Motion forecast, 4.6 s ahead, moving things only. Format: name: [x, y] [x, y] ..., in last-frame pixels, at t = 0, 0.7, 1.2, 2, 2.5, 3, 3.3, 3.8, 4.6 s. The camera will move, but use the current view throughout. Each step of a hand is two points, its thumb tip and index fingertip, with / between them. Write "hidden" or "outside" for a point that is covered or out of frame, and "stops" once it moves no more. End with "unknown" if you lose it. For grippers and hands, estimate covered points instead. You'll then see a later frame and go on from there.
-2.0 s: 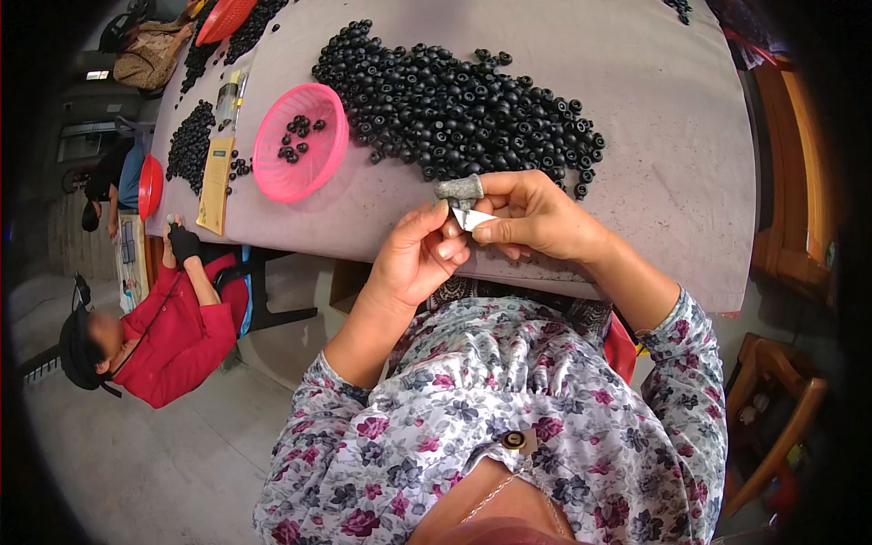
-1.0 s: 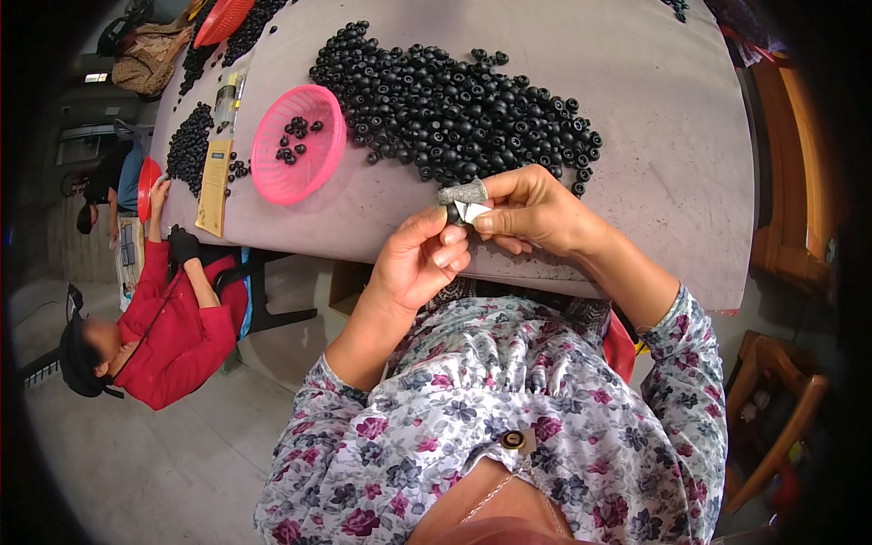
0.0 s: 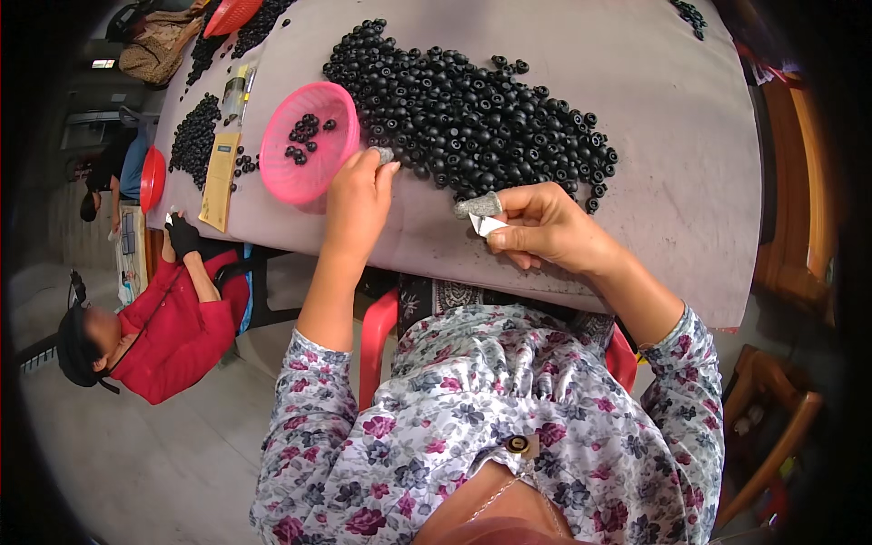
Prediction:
small knife with white-wrapped handle: [489, 226] [483, 226] [486, 226] [485, 228] [488, 220] [485, 225] [505, 194] [505, 197] [489, 225]
black plastic bead: hidden [461, 204] [467, 210] [466, 216] [467, 218] [466, 222] hidden hidden hidden
left hand: [394, 166]/[382, 168] [443, 193]/[456, 209] [446, 202]/[469, 212] [445, 206]/[468, 216] [451, 208]/[479, 213] [448, 208]/[465, 217] [316, 147]/[315, 151] [451, 209]/[440, 198] [454, 199]/[462, 213]
right hand: [489, 239]/[485, 240] [484, 239]/[463, 195] [486, 239]/[469, 219] [489, 238]/[474, 230] [488, 228]/[476, 228] [486, 238]/[473, 228] [503, 205]/[489, 196] [503, 206]/[490, 198] [489, 237]/[466, 205]

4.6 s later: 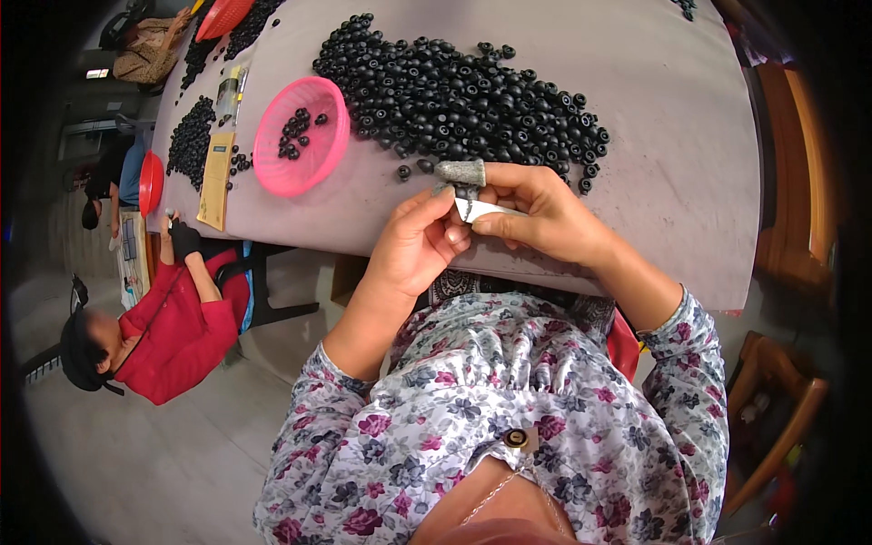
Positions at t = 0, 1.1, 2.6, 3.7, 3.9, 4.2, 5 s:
black plastic bead: [461, 192] [456, 199] [456, 202] hidden hidden [317, 103] [317, 103]
black plastic bead: [403, 172] [403, 172] [403, 172] [403, 172] [403, 172] [414, 174] [445, 182]
left hand: [442, 186]/[451, 200] [438, 191]/[467, 189] [436, 194]/[467, 192] [363, 180]/[370, 178] [292, 144]/[286, 154] [410, 190]/[398, 181] [424, 178]/[443, 184]
right hand: [477, 222]/[454, 191] [476, 226]/[454, 197] [479, 224]/[462, 214] [482, 208]/[466, 199] [482, 210]/[462, 198] [481, 211]/[468, 204] [477, 214]/[455, 180]

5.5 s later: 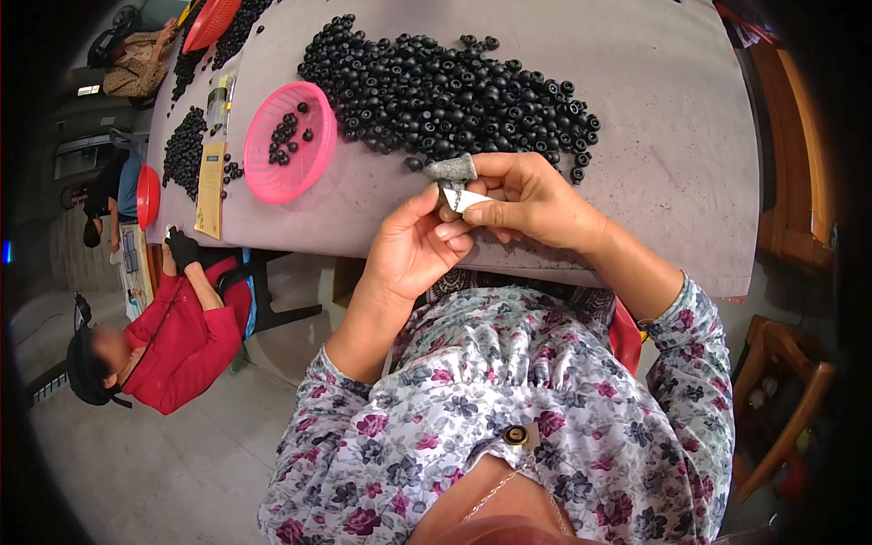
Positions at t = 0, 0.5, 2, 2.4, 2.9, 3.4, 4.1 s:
small knife with white-wrapped handle: [466, 199] [465, 204] [473, 195] [479, 218] [481, 199] [483, 169] [473, 178]
left hand: [426, 187]/[457, 181] [423, 189]/[452, 187] [443, 189]/[440, 156] [462, 183]/[456, 160] [442, 188]/[432, 156] [417, 170]/[404, 164] [427, 194]/[434, 188]
right hand: [469, 218]/[441, 182] [468, 220]/[444, 194] [475, 204]/[458, 197] [487, 222]/[448, 203] [486, 205]/[452, 187] [486, 175]/[475, 170] [477, 188]/[458, 180]

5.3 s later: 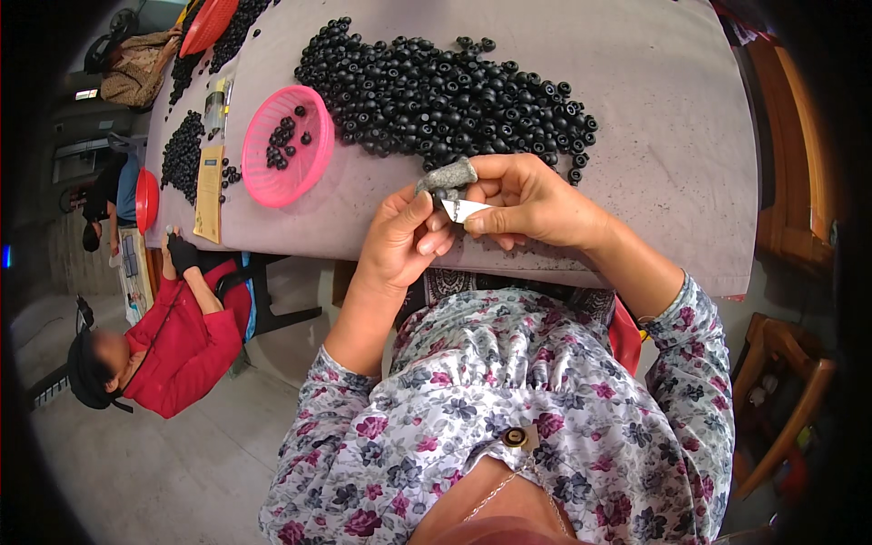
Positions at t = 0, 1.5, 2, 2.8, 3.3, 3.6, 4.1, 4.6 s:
small knife with white-wrapped handle: [465, 210] [469, 205] [466, 201] [479, 168] [470, 185] [464, 211] stops
black plastic bead: hidden hidden hidden hidden [437, 184] [438, 191] [439, 194] [443, 201]
left hand: [415, 191]/[435, 201] [421, 194]/[451, 190] [422, 196]/[442, 197] [444, 188]/[424, 181] [433, 190]/[435, 192] [415, 187]/[429, 198] [417, 191]/[439, 190] [425, 198]/[450, 191]
right hand: [468, 227]/[441, 195] [472, 220]/[448, 199] [468, 217]/[446, 199] [477, 179]/[467, 170] [471, 199]/[449, 173] [467, 225]/[437, 187] [468, 224]/[439, 193] [471, 232]/[439, 195]

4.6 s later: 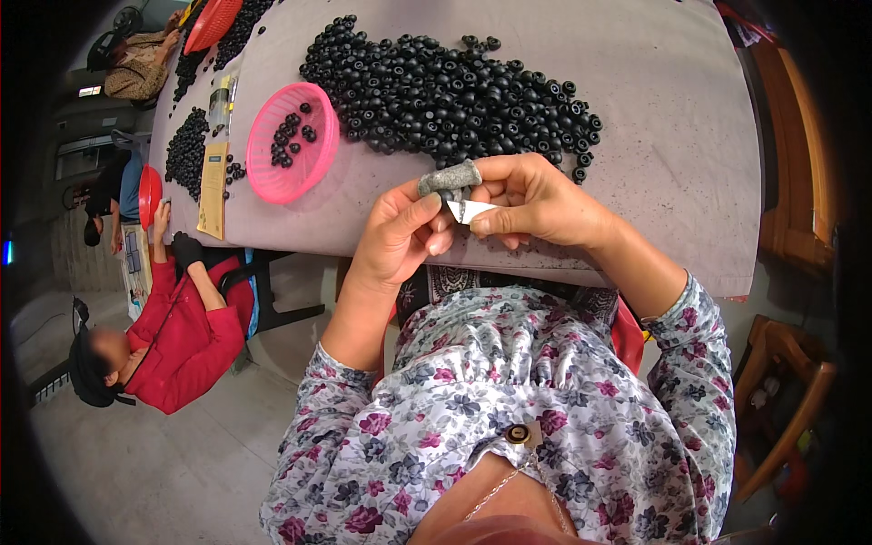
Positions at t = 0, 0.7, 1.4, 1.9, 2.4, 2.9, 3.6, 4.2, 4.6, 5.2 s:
small knife with white-wrapped handle: [471, 211] [472, 204] [489, 158] [490, 156] [471, 196] [467, 208] [469, 205] [470, 197] [470, 208] [470, 197]
black plastic bead: hidden hidden hidden hidden [434, 183] [447, 189] [444, 191] [447, 198] stops
left hand: [429, 195]/[455, 188] [430, 199]/[459, 196] [282, 142]/[281, 145] [456, 181]/[438, 182] [427, 182]/[429, 191] [423, 181]/[435, 199] [424, 183]/[441, 197] [433, 188]/[459, 194] [422, 186]/[438, 196] [419, 191]/[439, 198]
right hand: [475, 230]/[444, 193] [474, 219]/[459, 210] [489, 167]/[477, 162] [491, 164]/[483, 160] [470, 208]/[451, 179] [469, 220]/[446, 193] [468, 220]/[445, 194] [475, 209]/[454, 203] [470, 220]/[447, 201] [471, 210]/[455, 204]

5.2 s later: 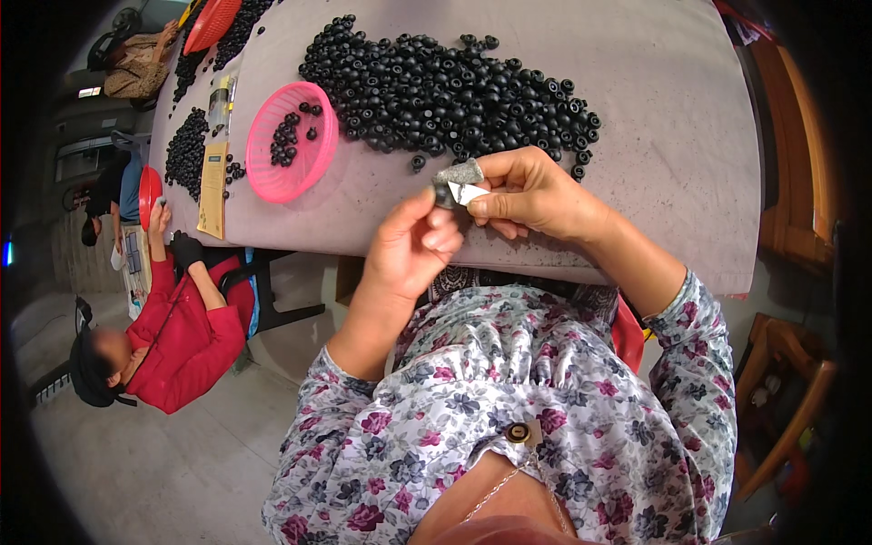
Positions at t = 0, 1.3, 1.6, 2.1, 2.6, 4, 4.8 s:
small knife with white-wrapped handle: [470, 193] [473, 190] [475, 187] [470, 194] [474, 184] [469, 209] [471, 212]
black plastic bead: hidden hidden [437, 182] [442, 181] hidden [448, 208] [449, 210]
left hand: [419, 187]/[440, 195] [435, 173]/[424, 165] [436, 190]/[434, 168] [433, 189]/[437, 178] [428, 190]/[427, 179] [431, 201]/[454, 196] [433, 206]/[464, 194]
right hand: [471, 207]/[456, 201] [472, 201]/[464, 200] [472, 196]/[455, 188] [470, 203]/[451, 195] [471, 196]/[457, 189] [474, 227]/[439, 190] [479, 225]/[445, 201]

